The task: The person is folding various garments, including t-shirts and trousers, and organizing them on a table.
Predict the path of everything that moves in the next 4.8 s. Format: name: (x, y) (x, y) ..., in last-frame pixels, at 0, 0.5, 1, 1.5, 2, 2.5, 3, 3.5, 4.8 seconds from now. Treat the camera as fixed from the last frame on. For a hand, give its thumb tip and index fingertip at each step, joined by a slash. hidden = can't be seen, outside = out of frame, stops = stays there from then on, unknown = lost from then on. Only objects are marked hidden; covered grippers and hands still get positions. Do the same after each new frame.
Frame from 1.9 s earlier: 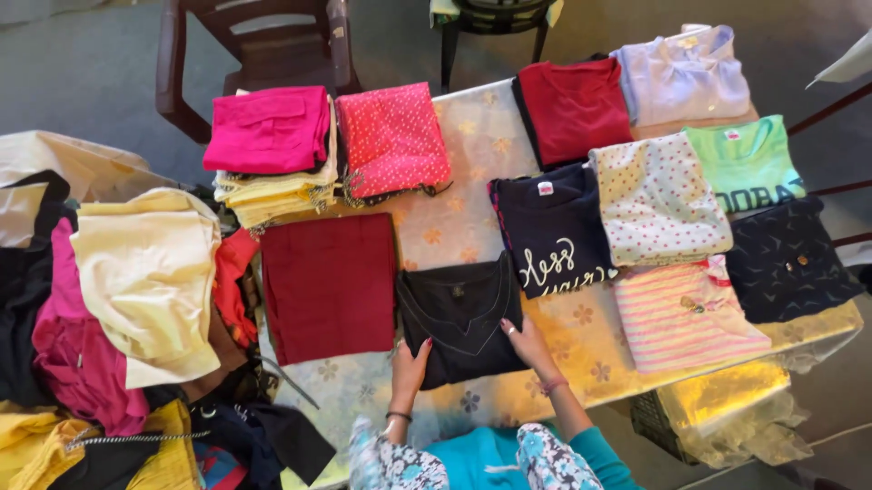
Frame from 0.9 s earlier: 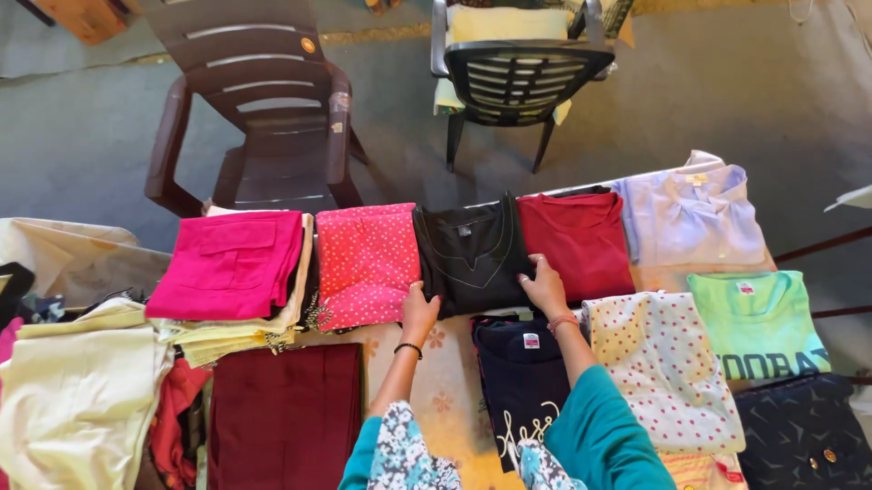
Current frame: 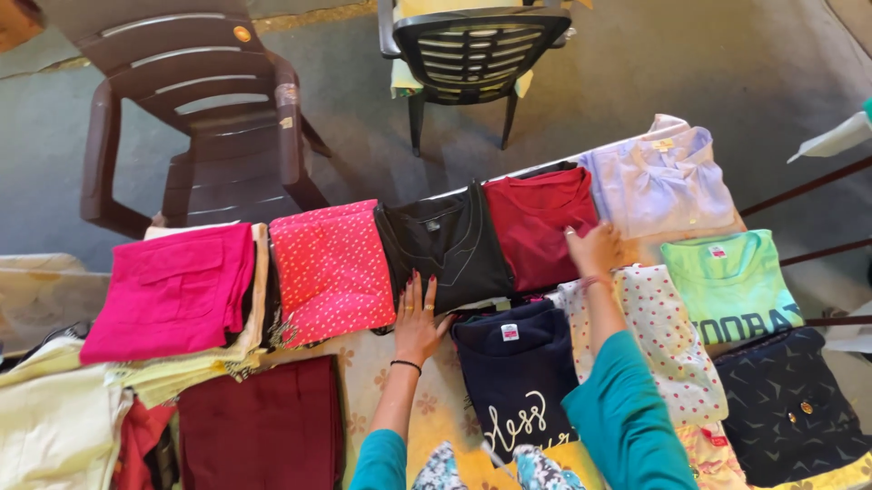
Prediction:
maroon folded trousers: (262, 429) (262, 429) (262, 429) (262, 429) (262, 429) (262, 429) (262, 429) (237, 427) (236, 433)
left hand: (454, 314)/(432, 277) (461, 309)/(445, 270) (482, 288)/(485, 259) (508, 309)/(502, 266) (449, 301)/(435, 273) (494, 435)/(471, 406) (338, 474)/(296, 447) (307, 432)/(283, 416) (202, 458)/(186, 461)
right hand: (575, 224)/(609, 211) (578, 230)/(581, 228) (590, 231)/(604, 239) (593, 229)/(608, 235) (558, 278)/(589, 249) (489, 388)/(503, 347) (497, 419)/(526, 387) outside/(482, 487) outside/(490, 474)

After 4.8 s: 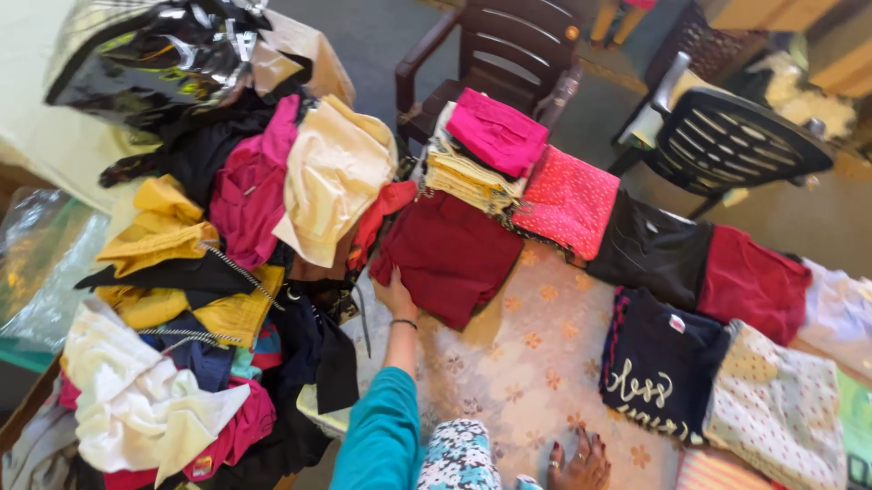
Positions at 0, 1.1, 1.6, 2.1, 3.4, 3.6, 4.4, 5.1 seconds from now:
navy t-shirt with white script lettering: (302, 340) (302, 340) (317, 330) (308, 338) (579, 414) (591, 442) (627, 445) (643, 461)
left hand: (395, 261)/(383, 256) (345, 311)/(320, 322) (336, 343)/(335, 363) (355, 334)/(356, 354) (516, 363)/(527, 361) (557, 403)/(556, 389) (619, 401)/(609, 384) (531, 364)/(532, 355)
right hand: (557, 442)/(582, 427) (563, 434)/(588, 421) (482, 414)/(489, 391) (412, 368)/(408, 360) (616, 425)/(602, 404) (644, 439)/(629, 423) (646, 434)/(650, 413) outside

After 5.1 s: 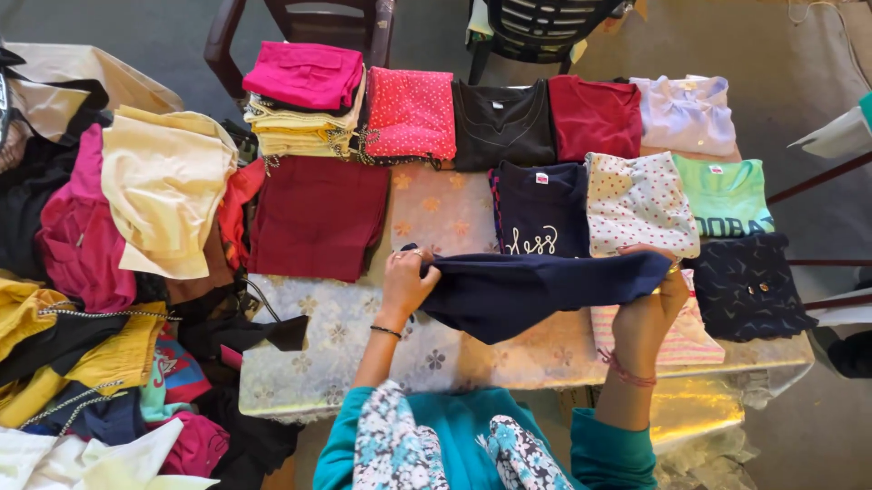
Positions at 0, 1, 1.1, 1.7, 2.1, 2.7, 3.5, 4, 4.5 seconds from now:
navy t-shirt with white script lettering: (525, 290) (486, 308) (468, 285) (448, 276) (450, 271) (447, 282) (448, 323) (453, 292) (460, 294)
left hand: (432, 265)/(430, 257) (330, 261)/(326, 250) (329, 230)/(327, 215) (340, 312)/(315, 313) (315, 312)/(318, 306) (309, 330)/(304, 336) (317, 396)/(304, 399) (314, 319)/(308, 312) (344, 333)/(330, 335)
right hand: (645, 265)/(629, 260) (680, 246)/(684, 252) (628, 212)/(630, 217) (546, 339)/(558, 331) (557, 335)/(558, 320) (587, 361)/(584, 352) (570, 429)/(561, 439) (581, 306)/(572, 307) (573, 334)/(582, 346)

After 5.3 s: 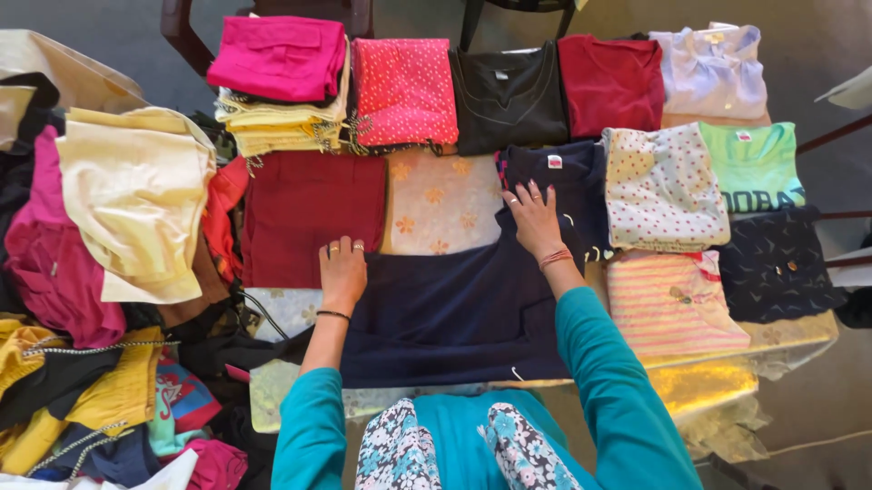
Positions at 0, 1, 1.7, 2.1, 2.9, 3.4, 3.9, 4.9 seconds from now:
navy t-shirt with white script lettering: (456, 310) (455, 331) (461, 336) (460, 336) (453, 331) (462, 327) (458, 333) (448, 334)
left hand: (363, 262)/(359, 241) (330, 347)/(330, 341) (346, 306)/(333, 295) (341, 299)/(324, 301) (323, 300)/(328, 305) (325, 294)/(328, 301) (337, 356)/(326, 362) (333, 368)/(312, 362)
right hand: (522, 214)/(506, 190) (561, 353)/(559, 341) (566, 356)/(567, 348) (569, 373)/(564, 358) (579, 287)/(589, 293) (590, 271)/(601, 272) (576, 348)/(595, 352) (593, 348)/(616, 335)

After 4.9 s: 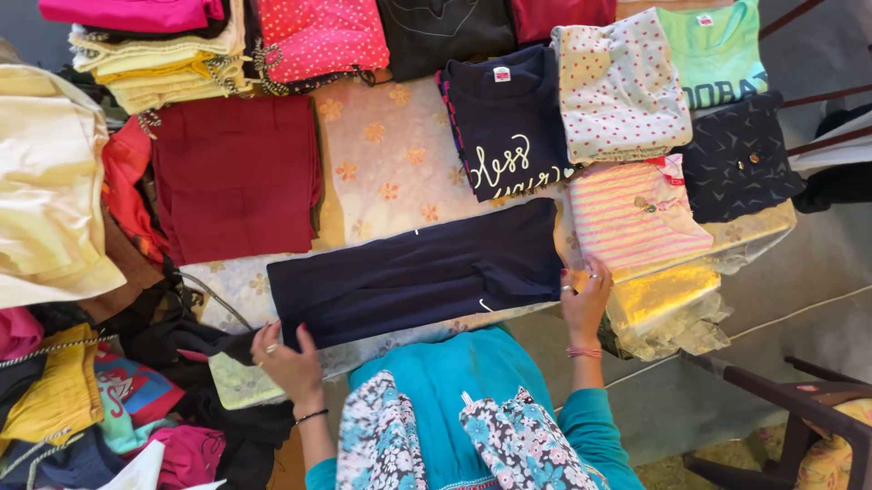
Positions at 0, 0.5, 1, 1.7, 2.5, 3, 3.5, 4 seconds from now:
navy t-shirt with white script lettering: (417, 276) (435, 281) (431, 282) (431, 278) (463, 270) (468, 269) (468, 272) (439, 278)
left hand: (300, 326)/(276, 324) (319, 313)/(292, 308) (331, 321)/(296, 312) (306, 304)/(296, 303) (399, 284)/(384, 269) (380, 260)/(364, 230) (376, 308)/(356, 301) (339, 319)/(327, 313)
right hand: (567, 271)/(589, 256) (473, 280)/(490, 241) (369, 281)/(364, 238) (450, 246)/(445, 240) (461, 270)/(455, 268) (404, 334)/(387, 287) (373, 274)/(365, 246) (340, 260)/(323, 255)

